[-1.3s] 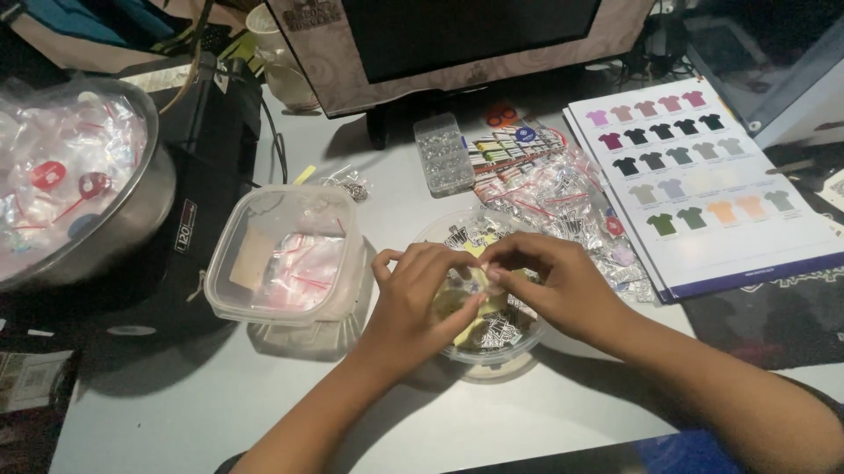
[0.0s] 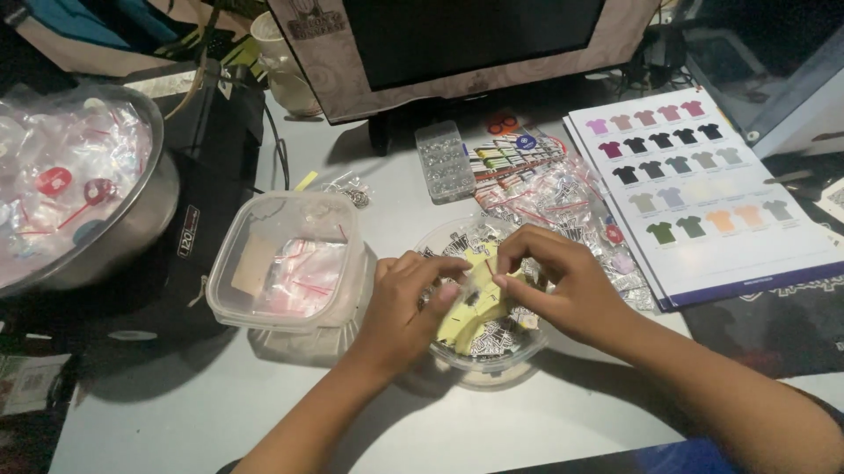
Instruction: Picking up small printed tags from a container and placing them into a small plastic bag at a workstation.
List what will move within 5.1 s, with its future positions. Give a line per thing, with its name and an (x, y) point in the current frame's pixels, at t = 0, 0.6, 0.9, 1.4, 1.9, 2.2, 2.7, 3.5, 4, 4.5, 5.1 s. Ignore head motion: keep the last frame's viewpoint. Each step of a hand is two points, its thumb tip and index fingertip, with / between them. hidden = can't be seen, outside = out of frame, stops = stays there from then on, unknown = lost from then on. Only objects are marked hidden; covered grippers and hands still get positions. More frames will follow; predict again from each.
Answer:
small clear zip bag: (477, 283) (469, 275) (470, 274) (470, 259) (471, 289) (473, 296) (461, 276) (457, 282) (459, 281) (461, 290) (478, 302)
left hand: (456, 286)/(470, 271) (450, 265)/(449, 271) (459, 271)/(444, 256) (484, 298)/(451, 239) (484, 297)/(469, 265) (476, 285)/(476, 267) (477, 293)/(471, 256) (468, 294)/(465, 255) (469, 295)/(466, 255) (479, 303)/(476, 256) (493, 313)/(486, 269)
right hand: (493, 284)/(500, 275) (488, 269)/(495, 261) (496, 255)/(500, 248) (506, 284)/(502, 262) (491, 298)/(487, 295) (492, 296)/(491, 293) (503, 265)/(502, 248) (514, 252)/(511, 235) (498, 260)/(492, 258) (492, 280)/(497, 257) (491, 289)/(487, 254)

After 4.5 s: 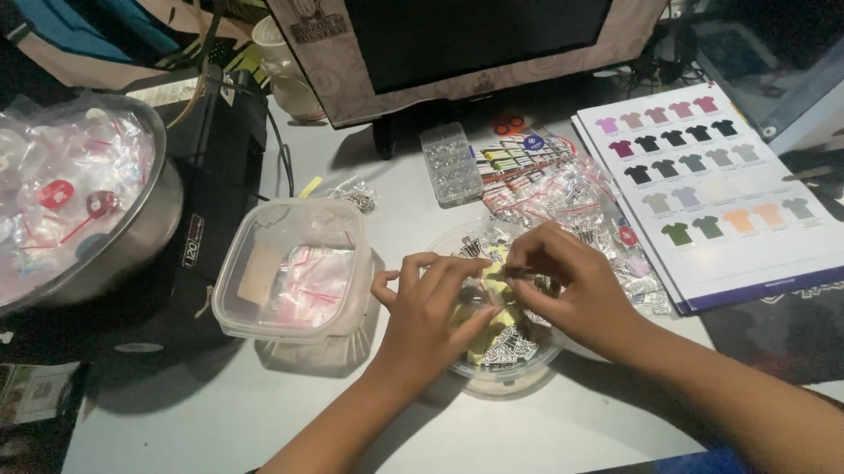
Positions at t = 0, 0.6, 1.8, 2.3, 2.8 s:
small clear zip bag: (472, 298) (490, 310) (509, 316) (510, 309) (489, 285)
small black-and-white printed tag: (518, 273) (519, 277) (520, 302) (515, 305) (501, 288)
left hand: (491, 311)/(487, 263) (506, 321)/(498, 276) (518, 316)/(510, 287) (523, 317)/(506, 277) (480, 292)/(471, 255)
right hand: (504, 287)/(509, 263) (503, 296)/(498, 260) (510, 311)/(518, 308) (507, 308)/(492, 306) (504, 297)/(491, 285)

